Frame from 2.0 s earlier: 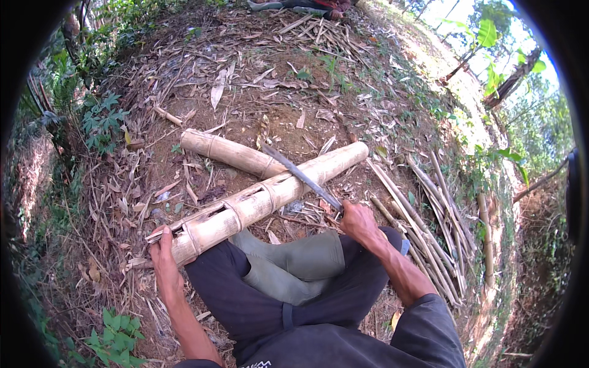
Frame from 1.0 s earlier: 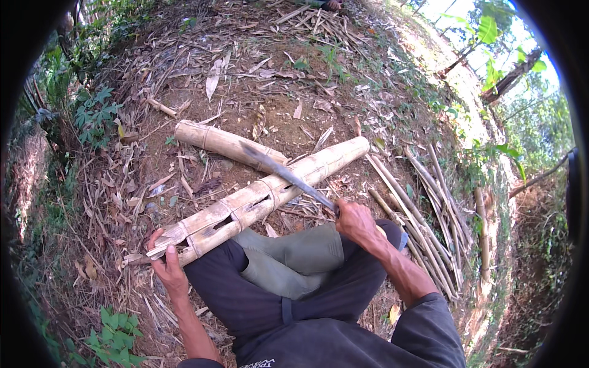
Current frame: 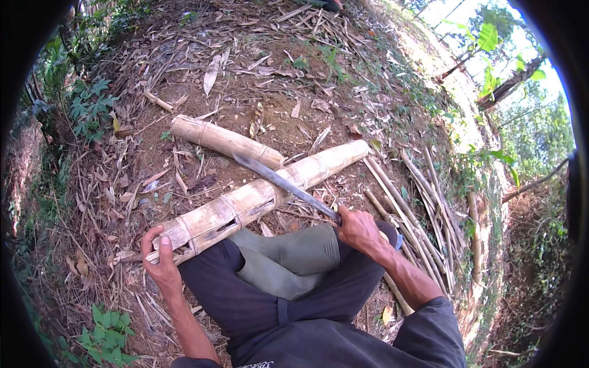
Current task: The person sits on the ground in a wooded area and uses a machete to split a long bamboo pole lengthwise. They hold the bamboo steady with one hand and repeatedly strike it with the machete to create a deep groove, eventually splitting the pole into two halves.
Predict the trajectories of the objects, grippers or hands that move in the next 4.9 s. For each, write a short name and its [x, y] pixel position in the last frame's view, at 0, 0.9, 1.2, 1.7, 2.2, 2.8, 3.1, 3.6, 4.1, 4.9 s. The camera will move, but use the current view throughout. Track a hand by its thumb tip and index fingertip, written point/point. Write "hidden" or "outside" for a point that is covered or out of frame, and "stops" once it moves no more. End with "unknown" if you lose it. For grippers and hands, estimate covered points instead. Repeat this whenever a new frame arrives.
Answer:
long cracked bamboo pole: [267, 193] [269, 192] [271, 191] [270, 190] [274, 193] [275, 194] [272, 197] [279, 198] [276, 196] [281, 166]
machete with wooden handle: [302, 194] [322, 180] [325, 179] [299, 200] [324, 183] [325, 186] [304, 203] [325, 186] [294, 218] [401, 203]
left hand: [163, 237]/[161, 228] [166, 237]/[163, 222] [171, 241]/[164, 224] [171, 243]/[162, 222] [181, 255]/[169, 228] [182, 266]/[172, 237] [184, 274]/[177, 247] [188, 279]/[183, 256] [188, 276]/[181, 254] [142, 222]/[141, 209]
right hand: [345, 221]/[345, 214] [349, 213]/[347, 207] [350, 215]/[350, 209] [344, 223]/[345, 218] [351, 217]/[351, 213] [350, 219]/[351, 212] [345, 228]/[346, 221] [352, 221]/[353, 216] [339, 240]/[340, 234] [385, 214]/[384, 214]

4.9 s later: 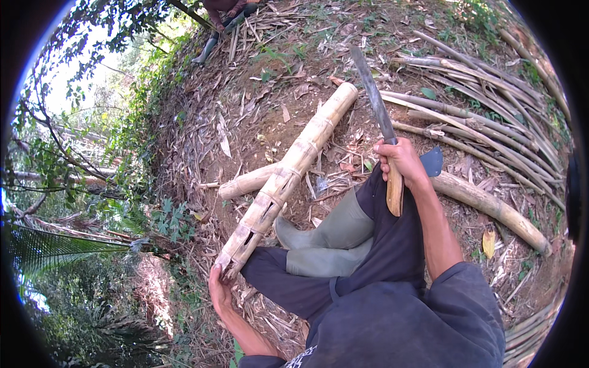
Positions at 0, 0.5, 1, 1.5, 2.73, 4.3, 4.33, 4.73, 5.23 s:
long cracked bamboo pole: [289, 172] [285, 173] [284, 190] [284, 190] [291, 188] [310, 186] [310, 185] [311, 180] [314, 178]
machete with wooden handle: [385, 124] [395, 124] [392, 122] [402, 106] [392, 115] [314, 182] [314, 181] [328, 164] [324, 188]
left hand: [216, 268]/[217, 261] [208, 265]/[214, 259] [186, 283]/[190, 276] outside [243, 278]/[219, 272] [268, 283]/[249, 265] [267, 282]/[249, 265] [264, 280]/[247, 261] [268, 278]/[265, 263]
right hand: [374, 149]/[378, 149] [384, 142]/[383, 144] [385, 138]/[384, 141] [404, 125]/[396, 126] [391, 135]/[388, 137] [361, 194]/[358, 186] [361, 189]/[359, 182] [370, 179]/[370, 173] [369, 191]/[369, 184]

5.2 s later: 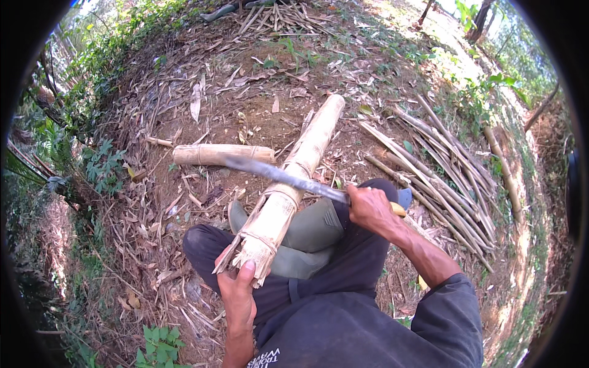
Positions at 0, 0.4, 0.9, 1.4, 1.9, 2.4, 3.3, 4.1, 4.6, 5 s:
long cracked bamboo pole: [294, 175] [298, 171] [293, 172] [295, 169] [297, 165] [304, 166] [312, 160] [311, 167] stops
machete with wooden handle: [313, 187] [336, 159] [308, 194] [325, 169] [320, 172] [319, 188] [324, 177] [319, 190] [338, 165] [327, 182]
left hand: [250, 262]/[237, 245] [252, 259]/[236, 241] [247, 256]/[247, 245] [240, 253]/[255, 243] [233, 251]/[253, 239] [207, 252]/[262, 240] [243, 240]/[286, 239] [259, 236]/[287, 238] [256, 235]/[297, 233] [253, 237]/[295, 235]
right hand: [356, 203]/[356, 197] [369, 187]/[369, 181] [358, 206]/[357, 199] [363, 195]/[363, 188] [360, 195]/[361, 189] [364, 212]/[362, 203] [367, 202]/[366, 194] [369, 206]/[368, 200] [375, 190]/[374, 183] [373, 203]/[372, 195]

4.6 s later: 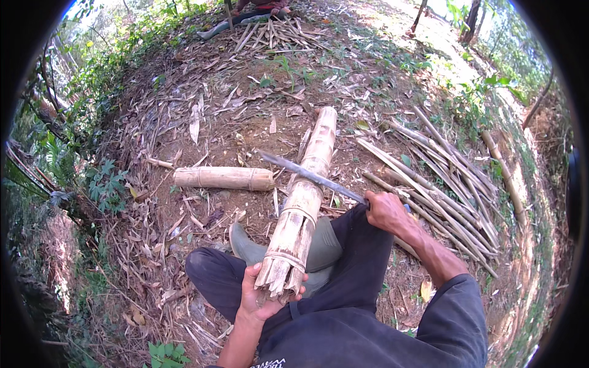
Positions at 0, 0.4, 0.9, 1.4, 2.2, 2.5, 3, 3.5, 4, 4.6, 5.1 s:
long cracked bamboo pole: [305, 193] [302, 194] [302, 198] [299, 197] [297, 199] [299, 200] [296, 201] [297, 197] [291, 195] stops
machete with wooden handle: [333, 186] [323, 203] [332, 185] [314, 215] [333, 185] [331, 187] [313, 215] [331, 188] [316, 207] [316, 207] [329, 192]
left hand: [254, 260]/[294, 256] [251, 261]/[292, 258] [251, 265]/[294, 261] [248, 268]/[290, 262] [249, 267]/[299, 263] [251, 268]/[288, 262] [248, 263]/[288, 258] [247, 263]/[289, 258] stops
right hand: [371, 208]/[370, 201] [369, 221]/[368, 213] [370, 206]/[368, 201] [366, 228]/[364, 219] [369, 207]/[368, 201] [370, 210]/[369, 203] [362, 229]/[362, 222] [369, 211]/[367, 205] [366, 219]/[364, 213] [363, 223]/[362, 215] [370, 214]/[370, 207]

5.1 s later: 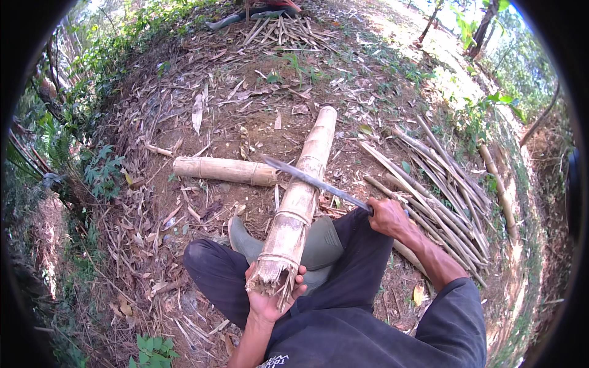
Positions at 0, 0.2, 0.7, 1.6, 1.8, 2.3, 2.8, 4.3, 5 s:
long cracked bamboo pole: [301, 193] [303, 192] [302, 195] [299, 195] [298, 193] [295, 195] [296, 193] [286, 199] [281, 195]
machete with wooden handle: [335, 191] [334, 192] [333, 198] [331, 194] [329, 193] [317, 209] [328, 192] [323, 195] [311, 209]
left hand: [250, 262]/[296, 259] [251, 258]/[296, 255] [252, 259]/[291, 251] [252, 261]/[292, 254] [246, 264]/[287, 253] [249, 265]/[289, 255] [254, 258]/[288, 250] [237, 268]/[278, 263] [234, 273]/[281, 259]
right hand: [373, 217]/[374, 210] [372, 214]/[372, 207] [373, 221]/[371, 215] [372, 217]/[371, 210] [369, 217]/[368, 210] [363, 224]/[362, 216] [368, 215]/[367, 208] [360, 222]/[359, 214] [356, 227]/[354, 219]

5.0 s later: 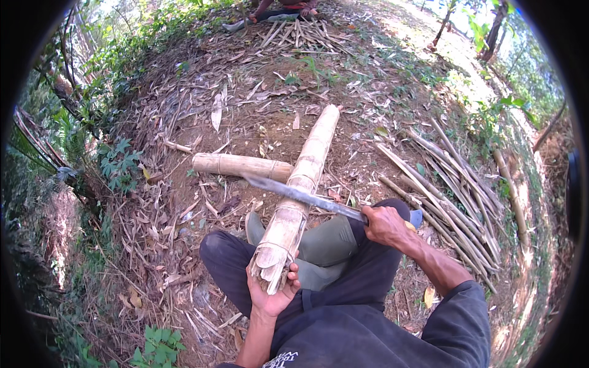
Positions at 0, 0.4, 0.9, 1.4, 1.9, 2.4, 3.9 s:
long cracked bamboo pole: [299, 190] [300, 190] [299, 187] [297, 185] [296, 185] [290, 185] [304, 164]
machete with wooden handle: [328, 205] [330, 210] [344, 187] [325, 208] [338, 184] [324, 198] [379, 181]
left hand: [250, 263]/[297, 252] [252, 256]/[293, 252] [248, 253]/[284, 249] [247, 258]/[278, 249] [258, 257]/[282, 249] [255, 260]/[288, 243] [238, 231]/[276, 213]
right hand: [370, 224]/[369, 217] [376, 226]/[376, 218] [376, 209]/[377, 203] [371, 224]/[369, 215] [372, 210]/[372, 205] [366, 217]/[365, 209] [382, 202]/[383, 199]

